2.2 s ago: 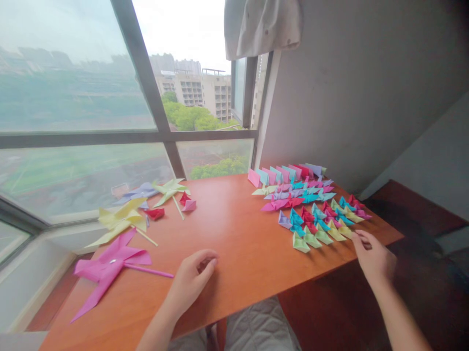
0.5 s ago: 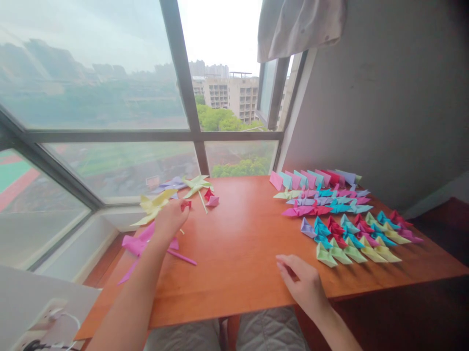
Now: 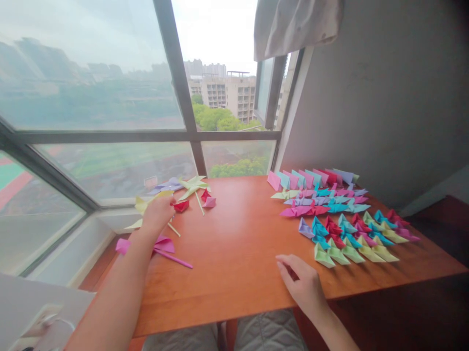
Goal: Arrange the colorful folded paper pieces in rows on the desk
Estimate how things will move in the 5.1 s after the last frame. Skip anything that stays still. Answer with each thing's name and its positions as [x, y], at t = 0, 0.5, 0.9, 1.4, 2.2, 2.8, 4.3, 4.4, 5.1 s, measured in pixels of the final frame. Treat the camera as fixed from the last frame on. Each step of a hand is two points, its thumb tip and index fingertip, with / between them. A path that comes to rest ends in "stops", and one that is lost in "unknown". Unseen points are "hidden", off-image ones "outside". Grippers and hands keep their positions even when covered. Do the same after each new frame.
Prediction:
red paper boat: [180, 207] [219, 227] [251, 268] [346, 244] [378, 249] [405, 253] stops
left hand: [172, 207]/[177, 207] [205, 228]/[211, 226] [236, 265]/[244, 267] [228, 265]/[234, 262] [229, 265]/[234, 264] [229, 260]/[234, 259] [210, 206]/[207, 200] [211, 204]/[207, 200] [214, 205]/[214, 202]
right hand: [282, 265]/[276, 263] [279, 263]/[273, 259] [267, 266]/[262, 262] [360, 255]/[357, 251] unknown

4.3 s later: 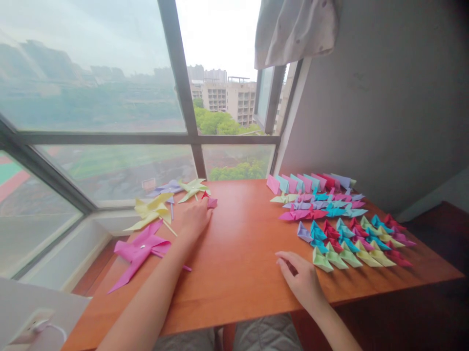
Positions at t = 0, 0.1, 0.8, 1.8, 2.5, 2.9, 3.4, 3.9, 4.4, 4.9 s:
pink paper boat: [212, 203] [212, 203] [216, 204] [287, 251] [423, 257] [412, 254] stops
red paper boat: [204, 196] [204, 196] [204, 196] [204, 196] [204, 196] [204, 196] [204, 196] [206, 197] [213, 201] [256, 258]
left hand: [210, 209]/[207, 202] [211, 207]/[207, 202] [214, 207]/[214, 204] [242, 255]/[243, 253] [238, 256]/[240, 255] [238, 256]/[240, 255] [237, 254]/[240, 252] [213, 200]/[209, 195] [209, 204]/[211, 207] [242, 254]/[250, 257]
right hand: [282, 261]/[275, 259] [281, 261]/[275, 259] [281, 260]/[275, 258] [300, 259]/[294, 255] [441, 270]/[439, 269] [428, 258]/[421, 264] [428, 263]/[428, 260] [332, 254]/[326, 247] [301, 261]/[294, 256] [270, 255]/[266, 252]

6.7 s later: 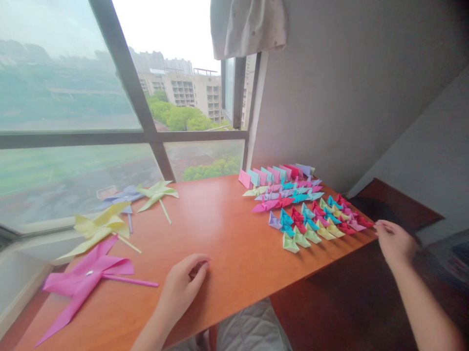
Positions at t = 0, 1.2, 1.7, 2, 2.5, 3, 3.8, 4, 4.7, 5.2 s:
light green paper pinwheel: [157, 194] [149, 198] [171, 199] [189, 198] [177, 212] [174, 221] [184, 217] [186, 217] [164, 210] [158, 203]
left hand: [206, 265]/[211, 264] [178, 257]/[187, 257] [190, 260]/[197, 263] [194, 260]/[200, 264] [161, 228]/[164, 224] [179, 228]/[181, 232] [182, 221]/[186, 213] [192, 222]/[188, 213] [167, 214]/[170, 220] [169, 205]/[170, 205]
right hand: [382, 222]/[377, 222] [167, 220]/[172, 217] [196, 220]/[197, 219] [209, 222]/[209, 224] [214, 245]/[210, 247] [206, 263]/[202, 264] [208, 211]/[207, 206] [206, 211]/[204, 207] [191, 206]/[191, 210] [189, 219]/[186, 219]

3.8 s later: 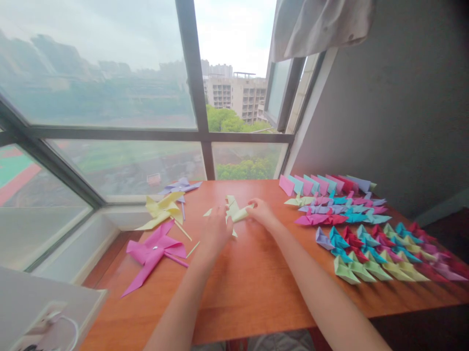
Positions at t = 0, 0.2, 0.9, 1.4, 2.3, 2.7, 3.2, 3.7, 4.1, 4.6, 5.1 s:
light green paper pinwheel: [232, 213] [233, 212] [217, 202] [219, 196] [234, 206] [235, 206] [232, 204] stops
left hand: [228, 216]/[230, 209] [235, 218]/[232, 209] [215, 207]/[216, 212] [223, 200]/[220, 199] [235, 209]/[235, 210] [237, 212]/[236, 210] [234, 211]/[231, 209] [233, 211]/[231, 207] [234, 212]/[234, 211] stops
right hand: [248, 210]/[247, 205] [248, 210]/[245, 205] [237, 203]/[236, 207] [231, 215]/[228, 214] [255, 217]/[255, 216] [253, 218]/[254, 218] [251, 227]/[250, 226] [252, 224]/[252, 225] [254, 220]/[252, 222] [254, 217]/[252, 216] [256, 217]/[255, 216]

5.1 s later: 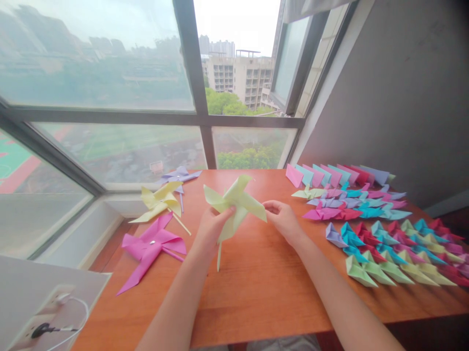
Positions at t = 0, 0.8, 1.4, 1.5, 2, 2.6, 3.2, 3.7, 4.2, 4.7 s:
small silver thumbtack: hidden hidden hidden hidden [259, 204] [243, 208] [246, 207] [246, 206] hidden hidden
left hand: [238, 208]/[237, 205] [231, 205]/[229, 201] [232, 205]/[230, 200] [232, 205]/[230, 200] [238, 206]/[236, 203] [246, 212]/[245, 206] [247, 214]/[247, 204] [251, 216]/[249, 206] [248, 212]/[247, 203] [252, 215]/[251, 209]
right hand: [261, 211]/[260, 210] [261, 213]/[260, 209] [262, 209]/[263, 212] [262, 209]/[264, 211] [260, 205]/[259, 208] [246, 209]/[242, 212] [250, 210]/[246, 212] [251, 209]/[247, 212] [251, 210]/[248, 212] [254, 212]/[252, 217]

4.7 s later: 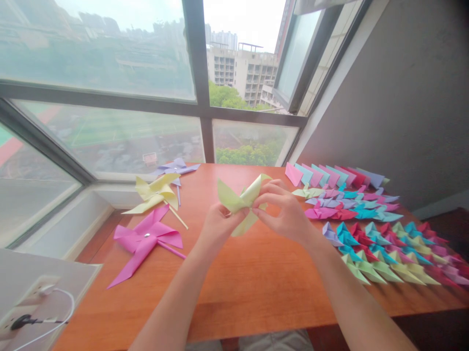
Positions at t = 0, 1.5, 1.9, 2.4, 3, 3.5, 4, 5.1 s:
left hand: [253, 211]/[252, 205] [247, 207]/[248, 208] [248, 207]/[247, 210] [247, 207]/[249, 208] [248, 208]/[250, 211] [249, 210]/[248, 216] [247, 210]/[249, 212] [251, 212]/[250, 217]

